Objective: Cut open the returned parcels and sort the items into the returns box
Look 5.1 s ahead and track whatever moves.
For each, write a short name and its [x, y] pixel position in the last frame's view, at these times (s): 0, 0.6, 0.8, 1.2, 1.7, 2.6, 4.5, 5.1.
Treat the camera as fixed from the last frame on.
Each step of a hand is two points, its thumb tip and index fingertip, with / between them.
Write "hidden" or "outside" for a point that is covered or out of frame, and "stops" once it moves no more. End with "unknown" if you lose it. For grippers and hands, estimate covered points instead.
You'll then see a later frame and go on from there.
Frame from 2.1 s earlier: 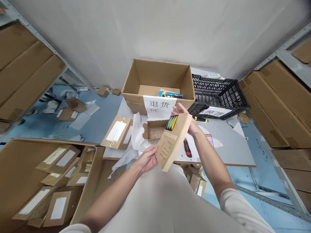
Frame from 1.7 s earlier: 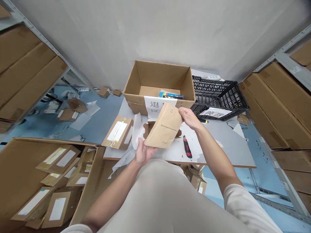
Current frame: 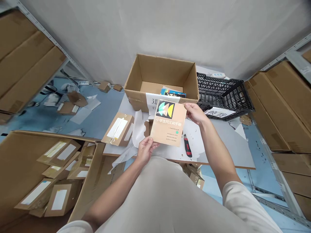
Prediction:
tan paperback book: [169, 123] [173, 87] [176, 90] [174, 94] stops
small empty cardboard box: [149, 128] [149, 128] [149, 128] [149, 128] [163, 130] outside hidden hidden
white wrapping sheet: [138, 129] [138, 129] [138, 129] [141, 125] [150, 147] [233, 204] hidden hidden
small taped parcel with white labels: [120, 129] [120, 129] [120, 129] [120, 129] [120, 129] [120, 129] [166, 136] [165, 137]
left hand: [153, 138]/[156, 137] [146, 137]/[147, 136] [145, 143]/[143, 142] [145, 141]/[140, 134] [148, 138]/[149, 137] [221, 196]/[219, 197] [155, 141]/[152, 131] [154, 144]/[154, 140]
right hand: [185, 104]/[181, 109] [189, 85]/[187, 88] [185, 88]/[186, 88] [199, 116]/[200, 113] [174, 141]/[177, 135] outside [176, 148]/[179, 145] [176, 150]/[178, 145]

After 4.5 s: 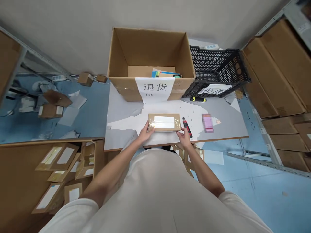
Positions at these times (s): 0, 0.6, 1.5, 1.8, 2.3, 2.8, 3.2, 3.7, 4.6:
small taped parcel with white labels: [164, 122] [164, 123] [162, 126] [162, 126] [165, 128] [164, 127] [163, 129] [161, 128] [162, 125]
left hand: [155, 129]/[150, 120] [154, 132]/[153, 128] [147, 131]/[148, 127] [153, 139]/[151, 132] [151, 127]/[151, 129] [150, 136]/[149, 130] [149, 128]/[149, 130] [147, 135]/[147, 132] [153, 129]/[146, 124]
right hand: [177, 132]/[179, 129] [177, 133]/[178, 128] [180, 127]/[177, 126] [176, 138]/[175, 132] [179, 125]/[179, 129] [180, 133]/[178, 126] [177, 127]/[177, 130] [179, 133]/[177, 128] [182, 125]/[183, 123]

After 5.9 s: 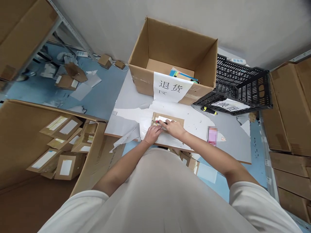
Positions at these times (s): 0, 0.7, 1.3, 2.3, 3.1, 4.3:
red and black utility knife: [164, 123] [200, 133] [190, 133] [190, 138] [181, 129] [189, 134]
left hand: [159, 131]/[164, 130] [162, 132]/[163, 129] [165, 134]/[164, 116] [165, 134]/[165, 116] [163, 133]/[163, 124] [161, 129]/[162, 112]
right hand: [167, 126]/[159, 121] [205, 140]/[200, 131] [192, 134]/[191, 129] [191, 143]/[188, 136] [181, 130]/[178, 127] [189, 133]/[190, 128]

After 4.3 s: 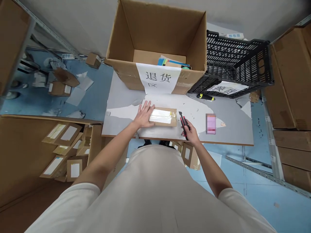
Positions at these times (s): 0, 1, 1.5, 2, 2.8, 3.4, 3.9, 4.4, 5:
red and black utility knife: [184, 125] [184, 128] [190, 134] [186, 123] [183, 125] [181, 128] [180, 111] [158, 116] [170, 119]
left hand: [154, 124]/[153, 106] [156, 127]/[156, 107] [157, 127]/[156, 108] [152, 126]/[145, 109] [149, 121]/[149, 117] [147, 131]/[146, 127] [151, 124]/[149, 117] [153, 127]/[158, 124] [152, 126]/[157, 123]
right hand: [184, 124]/[185, 119] [185, 133]/[183, 124] [189, 136]/[192, 129] [181, 129]/[185, 122] unknown

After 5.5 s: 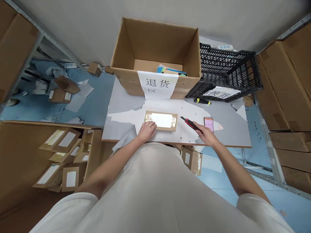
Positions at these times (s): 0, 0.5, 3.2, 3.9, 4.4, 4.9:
red and black utility knife: [191, 124] [184, 128] [173, 119] [180, 123] [184, 128] [181, 128]
left hand: [156, 130]/[158, 125] [159, 131]/[159, 113] [154, 130]/[154, 122] [154, 115]/[146, 111] [159, 131]/[159, 113] [161, 132]/[160, 114]
right hand: [195, 131]/[191, 122] [186, 134]/[186, 127] [173, 122]/[173, 120] [180, 124]/[181, 125] [184, 132]/[186, 125] [182, 132]/[183, 125]

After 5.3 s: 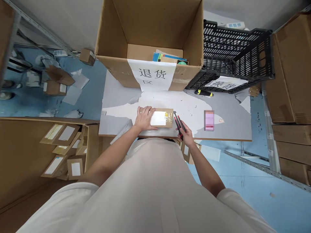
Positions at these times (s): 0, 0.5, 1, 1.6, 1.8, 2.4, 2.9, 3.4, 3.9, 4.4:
small taped parcel with white labels: [159, 118] [159, 118] [159, 119] [157, 118] [156, 118] [155, 120] [155, 118] [155, 120] [158, 116] [158, 111]
red and black utility knife: [179, 124] [181, 128] [181, 132] [187, 121] [179, 121] [176, 128] [176, 128] [176, 128] hidden hidden
left hand: [157, 127]/[156, 109] [157, 127]/[155, 109] [157, 128]/[156, 109] [157, 129]/[157, 116] [155, 135]/[156, 124] [154, 137]/[155, 125] [150, 131]/[152, 120] [143, 126]/[144, 110] [144, 124]/[146, 108] [143, 120]/[146, 106]
right hand: [181, 128]/[182, 120] [183, 133]/[181, 124] [183, 137]/[181, 128] [188, 127]/[190, 122] [179, 127]/[182, 121] [160, 114]/[159, 109] [163, 104]/[162, 101] [160, 129]/[161, 126] [165, 129]/[164, 121] [174, 124]/[172, 123]

